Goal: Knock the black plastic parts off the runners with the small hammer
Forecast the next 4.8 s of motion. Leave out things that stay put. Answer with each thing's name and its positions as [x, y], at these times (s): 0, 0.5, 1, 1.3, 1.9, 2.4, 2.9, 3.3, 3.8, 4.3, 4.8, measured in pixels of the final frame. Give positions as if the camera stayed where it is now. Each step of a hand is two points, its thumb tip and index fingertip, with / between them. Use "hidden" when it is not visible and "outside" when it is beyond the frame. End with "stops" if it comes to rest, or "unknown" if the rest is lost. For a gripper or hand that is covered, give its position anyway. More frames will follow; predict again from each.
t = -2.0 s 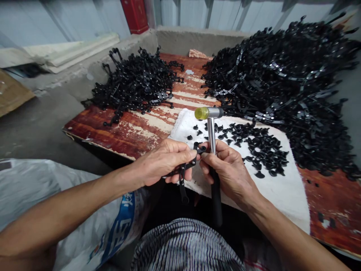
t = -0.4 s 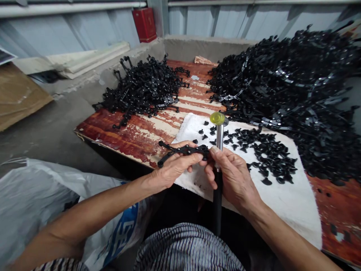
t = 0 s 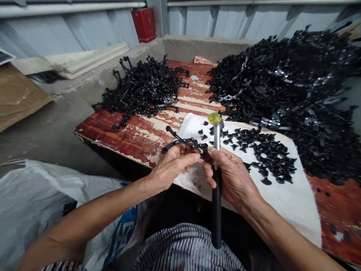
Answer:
small hammer with yellow tip: [217, 154] [215, 153] [213, 152] [213, 153] [210, 157] [207, 157] [209, 156] [210, 156] [209, 159] stops
black plastic branched runner: [189, 143] [187, 141] [184, 143] [185, 142] [187, 143] [190, 141] [187, 146] [187, 146] [187, 148] [186, 151] [184, 155]
left hand: [202, 155]/[199, 156] [197, 156]/[197, 156] [192, 155]/[195, 159] [192, 158]/[196, 163] [187, 157]/[192, 164] [190, 158]/[192, 161] [189, 160]/[194, 161] [189, 160]/[194, 163] [189, 164]/[193, 165] [191, 160]/[193, 163] [192, 165]/[188, 172]
right hand: [206, 145]/[208, 159] [203, 146]/[206, 157] [199, 149]/[202, 160] [199, 153]/[201, 163] [198, 154]/[202, 168] [199, 153]/[195, 165] [197, 156]/[199, 162] [197, 156]/[199, 164] [197, 160]/[198, 167] [198, 159]/[198, 163] [198, 157]/[199, 166]

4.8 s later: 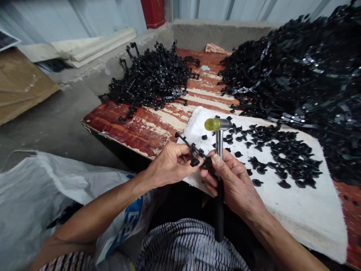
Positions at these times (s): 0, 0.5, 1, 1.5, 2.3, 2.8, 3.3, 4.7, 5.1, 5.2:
small hammer with yellow tip: [219, 157] [219, 157] [216, 159] [224, 157] [225, 158] [220, 159] [218, 160] [217, 168] stops
black plastic branched runner: [194, 151] [194, 154] [194, 150] [201, 150] [205, 148] [204, 151] [203, 152] [198, 160] [196, 158] [196, 158]
left hand: [202, 162]/[198, 169] [201, 164]/[198, 171] [200, 159]/[198, 160] [204, 162]/[198, 166] [207, 163]/[206, 160] [206, 164]/[203, 165] [203, 157]/[200, 162] [202, 163]/[195, 170] [195, 165]/[193, 168] [195, 165]/[192, 168]
right hand: [211, 154]/[210, 164] [209, 154]/[209, 167] [206, 158]/[204, 163] [218, 151]/[217, 162] [214, 155]/[211, 161] [205, 160]/[207, 164] [207, 162]/[205, 167] [206, 172]/[210, 182] [205, 167]/[203, 175] [204, 167]/[203, 174]

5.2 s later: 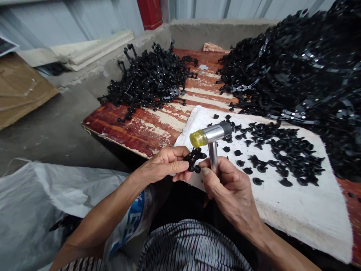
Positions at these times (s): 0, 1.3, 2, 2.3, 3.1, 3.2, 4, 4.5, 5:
small hammer with yellow tip: [214, 164] [223, 155] [251, 156] [272, 169] [266, 172] [266, 172] [265, 172] [263, 173] [265, 169]
black plastic branched runner: [194, 157] [203, 154] [193, 136] [195, 136] [196, 136] [196, 136] [196, 136] [196, 135] [197, 132]
left hand: [192, 164]/[191, 167] [205, 145]/[205, 153] [201, 131]/[195, 132] [201, 134]/[195, 130] [197, 133]/[196, 130] [197, 132]/[196, 129] [197, 132]/[197, 129] [198, 132]/[196, 128] [199, 132]/[196, 126]
right hand: [202, 167]/[201, 173] [212, 149]/[213, 152] [240, 150]/[235, 153] [261, 166]/[252, 166] [254, 171]/[250, 171] [255, 171]/[249, 170] [254, 170]/[248, 170] [254, 171]/[248, 172] [259, 171]/[244, 169]

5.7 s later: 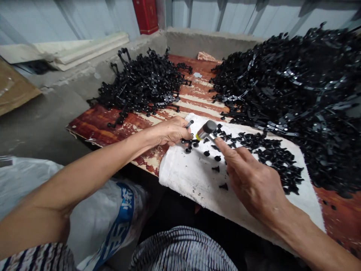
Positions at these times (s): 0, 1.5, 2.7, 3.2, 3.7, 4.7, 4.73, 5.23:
small hammer with yellow tip: [217, 145] [252, 168] [253, 182] [252, 181] [251, 182] [233, 159] [243, 159] [243, 158]
black plastic branched runner: [189, 141] [187, 162] [193, 164] [193, 164] [193, 166] stops
left hand: [195, 141]/[193, 132] [197, 155]/[190, 159] [199, 157]/[196, 162] [200, 157]/[196, 162] [198, 157]/[194, 164] [196, 157]/[192, 164] [196, 157]/[193, 164] [201, 159]/[194, 167]
right hand: [232, 163]/[214, 140] [257, 187]/[246, 161] [260, 201]/[253, 174] [262, 200]/[251, 176] [262, 201]/[248, 175] [253, 183]/[236, 155] [254, 183]/[239, 153] [248, 170]/[236, 146]

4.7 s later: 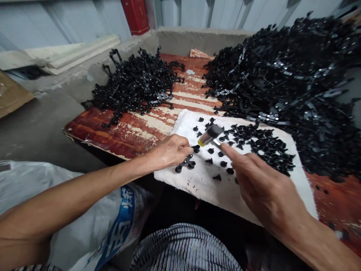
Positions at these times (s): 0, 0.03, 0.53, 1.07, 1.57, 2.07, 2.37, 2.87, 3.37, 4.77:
small hammer with yellow tip: [222, 148] [231, 147] [232, 147] [238, 151] [238, 182] [235, 175] [234, 170] [230, 168] [262, 177] [261, 169]
black plastic branched runner: [187, 159] [187, 159] [188, 159] [202, 155] [206, 168] [200, 164] [203, 165] [194, 169] [206, 169] [209, 167]
left hand: [189, 150]/[186, 157] [189, 150]/[186, 157] [193, 152]/[187, 159] [191, 145]/[183, 158] [214, 156]/[199, 156] unknown
right hand: [242, 170]/[223, 144] [243, 170]/[226, 141] [237, 158]/[224, 135] [229, 157]/[228, 161] [229, 186]/[227, 193] [219, 180]/[219, 185] [221, 177]/[220, 182] [254, 193]/[232, 169] [269, 191]/[257, 170] [273, 190]/[262, 164]

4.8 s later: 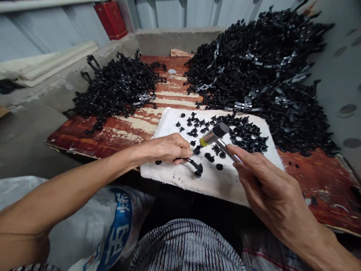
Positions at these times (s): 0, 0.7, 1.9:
small hammer with yellow tip: [230, 153] [229, 145] [253, 158]
black plastic branched runner: [188, 159] [188, 160] [176, 132]
left hand: [192, 156]/[177, 162] [192, 159]/[178, 164] [167, 137]/[167, 142]
right hand: [242, 170]/[229, 147] [243, 169]/[224, 145] [253, 157]/[245, 152]

